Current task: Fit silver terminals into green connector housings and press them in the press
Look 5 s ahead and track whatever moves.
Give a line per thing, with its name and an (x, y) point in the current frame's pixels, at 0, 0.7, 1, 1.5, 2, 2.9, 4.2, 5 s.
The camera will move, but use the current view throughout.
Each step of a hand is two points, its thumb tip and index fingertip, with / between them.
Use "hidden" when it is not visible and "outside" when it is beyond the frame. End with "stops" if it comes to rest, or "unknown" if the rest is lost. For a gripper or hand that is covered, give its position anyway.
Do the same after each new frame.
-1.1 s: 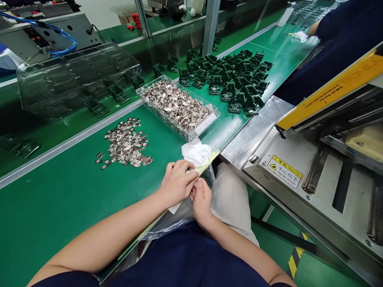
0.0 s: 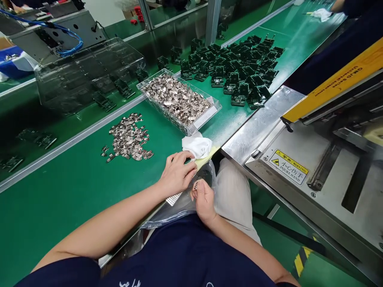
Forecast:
ribbed silver terminal strip: (174, 199) (179, 181) (178, 177) (178, 184) stops
green connector housing: hidden (27, 135) (27, 135) (39, 135) (41, 147) (153, 176) (172, 161) (175, 165)
left hand: (194, 170)/(195, 170) (151, 157)/(154, 155) (68, 159)/(46, 155) (65, 137)/(25, 137) (68, 146)/(48, 150) (164, 183)/(158, 165) (173, 165)/(170, 151) (177, 168)/(174, 154)
right hand: (198, 180)/(194, 192) (182, 181)/(185, 195) (184, 178)/(188, 193) (149, 143)/(149, 148) (150, 150)/(146, 153) (170, 176)/(175, 166) (194, 180)/(192, 183) (187, 191)/(188, 199)

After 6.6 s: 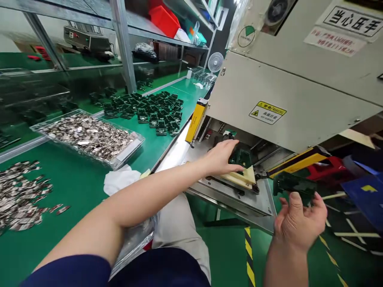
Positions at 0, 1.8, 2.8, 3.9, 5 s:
green connector housing: (241, 156) outside outside stops
green connector housing: hidden hidden outside (75, 230) (95, 204)
left hand: (240, 170)/(238, 146) outside outside (79, 232)/(78, 216) (100, 204)/(94, 195)

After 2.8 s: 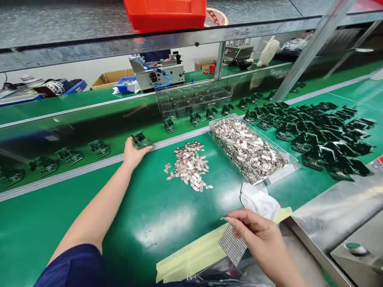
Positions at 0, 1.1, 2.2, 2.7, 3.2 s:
ribbed silver terminal strip: (233, 244) (233, 244) (241, 253) (243, 253) hidden
green connector housing: (141, 140) (254, 253) (256, 228) (258, 228) (269, 243)
left hand: (161, 150)/(148, 142) (246, 249)/(245, 230) (256, 228)/(246, 210) (257, 229)/(250, 212) (257, 241)/(258, 221)
right hand: (227, 216)/(224, 219) (258, 251)/(259, 256) (249, 247)/(241, 260) (262, 262)/(259, 267) (269, 245)/(263, 247)

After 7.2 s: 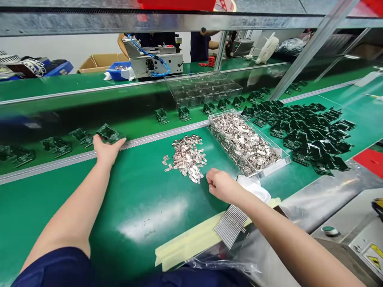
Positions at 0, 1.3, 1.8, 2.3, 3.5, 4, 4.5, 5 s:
ribbed silver terminal strip: (231, 225) hidden hidden hidden (233, 238) (232, 237) (231, 226) (231, 226)
green connector housing: (108, 134) (263, 231) (264, 238) (266, 244) (262, 220) (260, 219) (259, 217) (263, 227)
left hand: (129, 137)/(111, 135) (262, 242)/(251, 212) (253, 238)/(255, 221) (247, 240)/(255, 224) (255, 217)/(244, 198) (252, 216)/(244, 199) (254, 216)/(244, 199) (250, 223)/(251, 206)
right hand: (215, 185)/(209, 186) (271, 242)/(265, 244) (264, 239)/(264, 247) (265, 242)/(266, 246) (242, 235)/(236, 243) (243, 236)/(239, 247) (234, 245)/(240, 260) (261, 228)/(256, 227)

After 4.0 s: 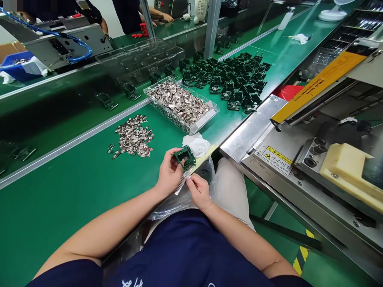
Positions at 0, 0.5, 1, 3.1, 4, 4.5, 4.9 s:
green connector housing: hidden hidden hidden (253, 168) (145, 122) (102, 104) (102, 104)
green connector housing: (184, 158) (181, 157) (183, 162) outside hidden hidden hidden
green connector housing: hidden hidden hidden hidden (23, 138) (23, 138) (73, 146)
left hand: (186, 160)/(181, 150) (184, 159)/(180, 150) (183, 165)/(182, 153) (249, 180)/(262, 162) unknown
right hand: (187, 178)/(189, 188) (188, 189)/(193, 196) (189, 165)/(187, 166) unknown

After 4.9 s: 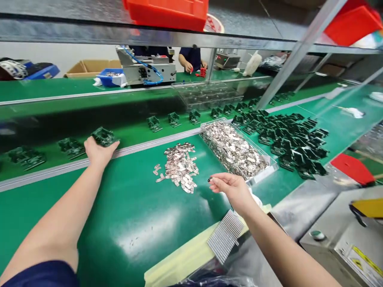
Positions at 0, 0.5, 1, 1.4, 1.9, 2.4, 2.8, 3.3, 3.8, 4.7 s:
ribbed silver terminal strip: (225, 237) (225, 237) (225, 237) (225, 237) (225, 237) (231, 250) (230, 248) (229, 249) hidden hidden
green connector housing: (136, 163) (226, 219) (240, 235) (239, 238) (246, 224) (247, 217) (245, 215) (248, 219) (263, 235) hidden
right hand: (212, 178)/(211, 178) (235, 226)/(233, 229) (240, 238)/(241, 242) (243, 242)/(247, 244) (264, 248)/(255, 246) (239, 244)/(232, 251) (240, 250)/(230, 253) (255, 264)/(248, 256) (268, 244)/(263, 247) unknown

